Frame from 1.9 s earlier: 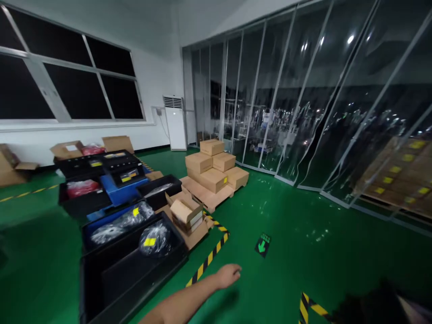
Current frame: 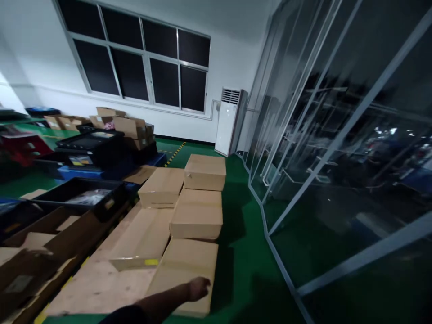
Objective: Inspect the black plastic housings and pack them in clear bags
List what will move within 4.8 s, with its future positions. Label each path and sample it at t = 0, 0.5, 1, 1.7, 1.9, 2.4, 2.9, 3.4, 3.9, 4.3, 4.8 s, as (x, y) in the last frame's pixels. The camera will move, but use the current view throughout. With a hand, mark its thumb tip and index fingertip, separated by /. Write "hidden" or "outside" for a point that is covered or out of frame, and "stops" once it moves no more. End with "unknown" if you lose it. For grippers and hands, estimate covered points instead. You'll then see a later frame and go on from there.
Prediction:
small metal scissors: hidden hidden (244, 172) (191, 159) (191, 159) (190, 159) (191, 159) (191, 160) (203, 161) (219, 163) (212, 161)

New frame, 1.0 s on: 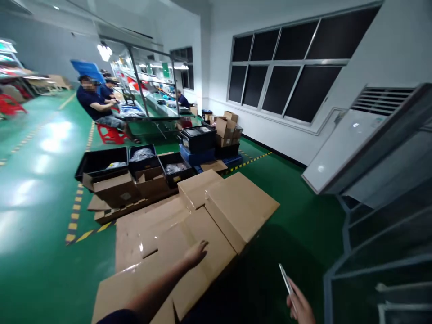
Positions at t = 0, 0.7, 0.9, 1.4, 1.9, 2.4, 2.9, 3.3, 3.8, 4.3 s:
small metal scissors: (286, 281) (228, 181) (228, 182) (227, 181) (228, 182) (227, 182) (239, 192) (259, 211) (251, 199) (245, 189)
left hand: (219, 244)/(221, 236) (235, 221)/(231, 212) (235, 221)/(232, 211) (235, 220)/(232, 210) (236, 220)/(232, 210) (236, 220)/(232, 211) (236, 219)/(232, 210) (236, 219)/(233, 210) (248, 211)/(249, 207) (254, 211)/(252, 211)
right hand: (285, 273)/(278, 265) (231, 183)/(226, 181) (231, 183)/(227, 181) (226, 184)/(227, 182) (227, 185)/(228, 183) (228, 186)/(227, 183) (240, 195)/(238, 193) (262, 214)/(257, 211) unknown

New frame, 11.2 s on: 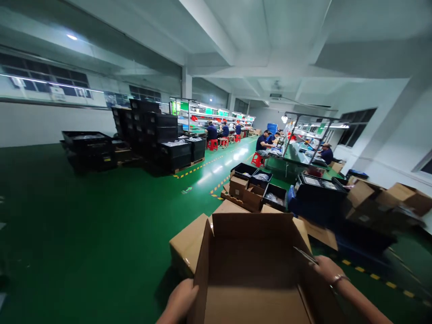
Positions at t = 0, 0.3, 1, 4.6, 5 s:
brown cardboard box: (253, 274) (220, 253) (144, 195) (228, 133) (228, 135)
small metal scissors: (306, 257) (264, 236) (185, 183) hidden (234, 133)
right hand: (311, 262)/(308, 268) (268, 243)/(263, 245) (187, 184)/(187, 187) unknown

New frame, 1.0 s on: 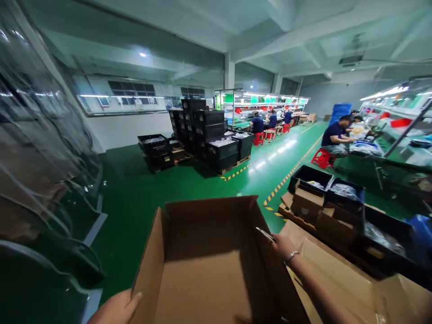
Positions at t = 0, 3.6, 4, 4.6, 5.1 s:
brown cardboard box: (209, 268) (281, 122) (279, 125) (277, 121) (274, 121)
small metal scissors: (266, 235) hidden (288, 122) (282, 121) (279, 122)
left hand: (143, 274)/(149, 285) (274, 122)/(273, 123) unknown

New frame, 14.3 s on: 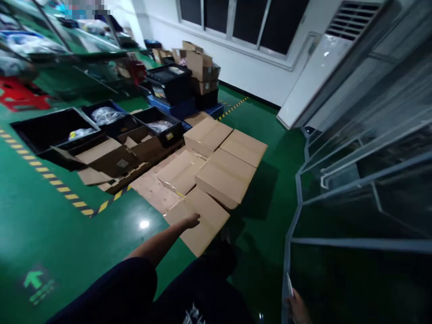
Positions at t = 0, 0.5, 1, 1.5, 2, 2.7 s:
small metal scissors: (290, 286) (238, 174) (211, 160) (213, 162) (221, 167) (245, 180)
left hand: (201, 224)/(201, 219) (222, 191)/(220, 185) (224, 197)/(218, 188) stops
right hand: (283, 268)/(282, 266) (241, 177)/(236, 174) (212, 164)/(212, 163) (213, 167)/(213, 165) (220, 172)/(220, 168) (250, 182)/(243, 180)

